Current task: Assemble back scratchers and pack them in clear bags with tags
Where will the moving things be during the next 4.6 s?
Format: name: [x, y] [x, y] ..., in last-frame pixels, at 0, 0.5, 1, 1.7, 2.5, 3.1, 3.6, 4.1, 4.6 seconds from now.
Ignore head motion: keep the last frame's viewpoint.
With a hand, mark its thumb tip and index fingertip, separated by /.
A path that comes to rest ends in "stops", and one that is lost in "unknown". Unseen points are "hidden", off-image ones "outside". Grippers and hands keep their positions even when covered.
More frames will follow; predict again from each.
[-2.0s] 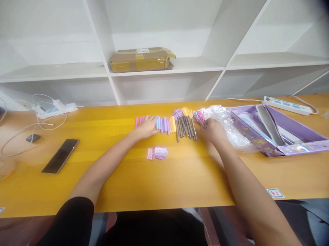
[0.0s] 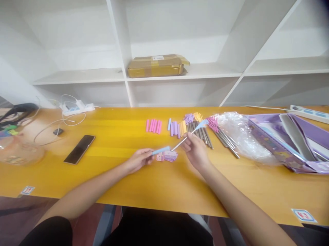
light blue handle grip: [161, 150] [159, 150] [157, 150] [152, 149] [152, 155] [153, 159] [151, 150] [148, 121] [144, 128]
telescopic metal rod with blue claw: [189, 136] [192, 140] [189, 140] [188, 141] [176, 151] [173, 158] [172, 151] [169, 117] [166, 125]
left hand: [154, 152]/[156, 156] [151, 149]/[154, 152] [151, 151]/[156, 151] [150, 150]/[153, 149] [151, 160]/[151, 149] [152, 164]/[153, 153] [153, 152]/[151, 147] [143, 119]/[144, 121] [150, 127]/[152, 131]
right hand: [189, 132]/[185, 136] [190, 136]/[188, 141] [185, 139]/[182, 142] [210, 128]/[198, 128] [185, 141]/[180, 146] [177, 148]/[174, 154] [177, 144]/[173, 143] [178, 116]/[171, 116] [175, 121]/[173, 125]

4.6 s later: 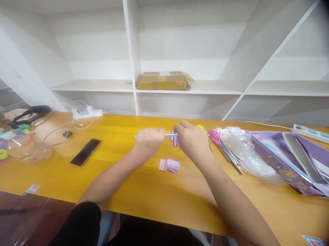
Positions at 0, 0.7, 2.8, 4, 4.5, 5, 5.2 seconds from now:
light blue handle grip: [150, 136] [103, 109] hidden [155, 127] [154, 128] [117, 112] [116, 113]
telescopic metal rod with blue claw: [171, 135] [187, 113] [175, 124] [173, 126] [172, 128] [187, 116] [191, 117]
left hand: [156, 135]/[157, 139] [107, 108]/[107, 113] unknown
right hand: [180, 132]/[178, 135] [253, 116]/[249, 117] [183, 126]/[175, 124] [181, 127]/[175, 126] [181, 128]/[176, 131] [238, 119]/[231, 121] [255, 126]/[242, 125]

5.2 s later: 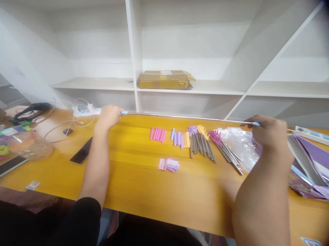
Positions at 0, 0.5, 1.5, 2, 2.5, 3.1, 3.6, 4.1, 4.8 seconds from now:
light blue handle grip: [116, 112] [115, 112] [154, 120] [155, 123] [156, 122] [155, 123] [156, 123] [135, 112] [105, 106]
telescopic metal rod with blue claw: [192, 118] [194, 118] [174, 120] [173, 122] [174, 122] [173, 123] [174, 122] [173, 115] [207, 115]
left hand: [119, 114]/[120, 117] [120, 114]/[121, 117] [157, 123]/[160, 127] [154, 124]/[157, 127] [155, 123]/[156, 127] [155, 125]/[157, 128] [155, 125]/[157, 127] [133, 115]/[136, 119] [109, 108]/[108, 112]
right hand: [256, 128]/[244, 126] [261, 129]/[247, 124] [186, 120]/[177, 120] [182, 123]/[174, 123] [183, 123]/[174, 123] [182, 123]/[174, 123] [182, 123]/[175, 123] [204, 118]/[198, 120] unknown

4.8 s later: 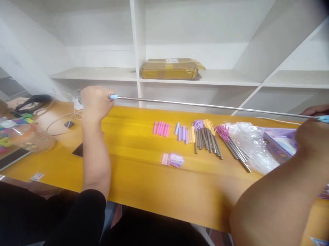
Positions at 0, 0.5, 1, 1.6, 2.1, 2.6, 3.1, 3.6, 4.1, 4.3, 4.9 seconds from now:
light blue handle grip: [104, 96] [103, 95] [129, 108] [152, 119] [154, 120] [163, 123] [163, 119] [164, 116] [165, 116] [167, 113] [178, 118]
telescopic metal rod with blue claw: [218, 107] [219, 105] [176, 114] [173, 118] [175, 118] [184, 118] [194, 108] [187, 106] [187, 106] [183, 100] [193, 100]
clear plastic bag: hidden hidden hidden hidden hidden hidden hidden [262, 154] [275, 133] [277, 115] [191, 84]

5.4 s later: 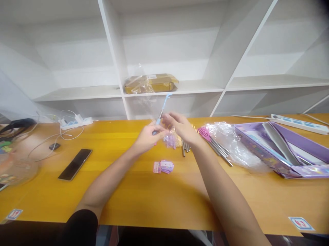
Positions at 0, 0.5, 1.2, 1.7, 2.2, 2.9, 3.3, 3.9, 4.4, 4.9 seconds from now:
light blue handle grip: [157, 126] [186, 121] hidden hidden hidden [166, 121] [152, 119] [146, 116] [151, 120] [155, 120]
telescopic metal rod with blue claw: [165, 104] [179, 94] [159, 117] [158, 119] [158, 119] [139, 110] [125, 107] [124, 100] [137, 103] [142, 99]
clear plastic bag: [147, 96] [127, 87] [100, 91] [116, 97] [123, 103] [116, 104] [131, 109] [135, 108] [143, 112] [147, 107]
left hand: [172, 131]/[168, 137] [157, 120]/[157, 124] [136, 105]/[138, 110] [144, 110]/[144, 114] [152, 114]/[151, 116] [146, 110]/[146, 111] [159, 118]/[158, 122] [161, 122]/[160, 125] [160, 123]/[159, 117] [157, 118]/[159, 121]
right hand: [164, 113]/[163, 121] [182, 104]/[176, 113] [169, 123]/[172, 135] [169, 124]/[178, 134] [168, 122]/[164, 116] [175, 129]/[175, 132] [160, 126]/[169, 130] [158, 128]/[166, 119] [163, 130]/[164, 132] [162, 125]/[165, 126]

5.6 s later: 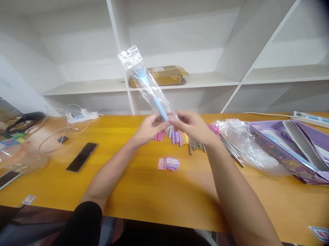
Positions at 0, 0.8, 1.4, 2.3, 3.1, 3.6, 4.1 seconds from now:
light blue handle grip: [161, 111] [166, 116] [166, 117] [144, 184] [145, 195] [137, 198] [141, 209]
telescopic metal rod with blue claw: [144, 81] [156, 77] [160, 85] [147, 156] [144, 163] [143, 165] [146, 172]
clear plastic bag: [149, 89] [158, 88] [163, 102] [146, 172] [146, 177] [141, 182] [146, 189]
pink and purple paper tags: [169, 164] [169, 164] [169, 164] [169, 164] [164, 163] [163, 160] [162, 158]
left hand: [171, 123]/[172, 116] [166, 122]/[162, 135] [164, 122]/[160, 135] [145, 146]/[142, 138] [146, 146]/[144, 147] [147, 147]/[145, 151] [149, 150]/[147, 160]
right hand: [168, 119]/[173, 125] [169, 118]/[171, 131] [172, 119]/[171, 134] [151, 190]/[153, 198] [162, 167]/[161, 158] [162, 162]/[164, 163] [162, 158]/[161, 159]

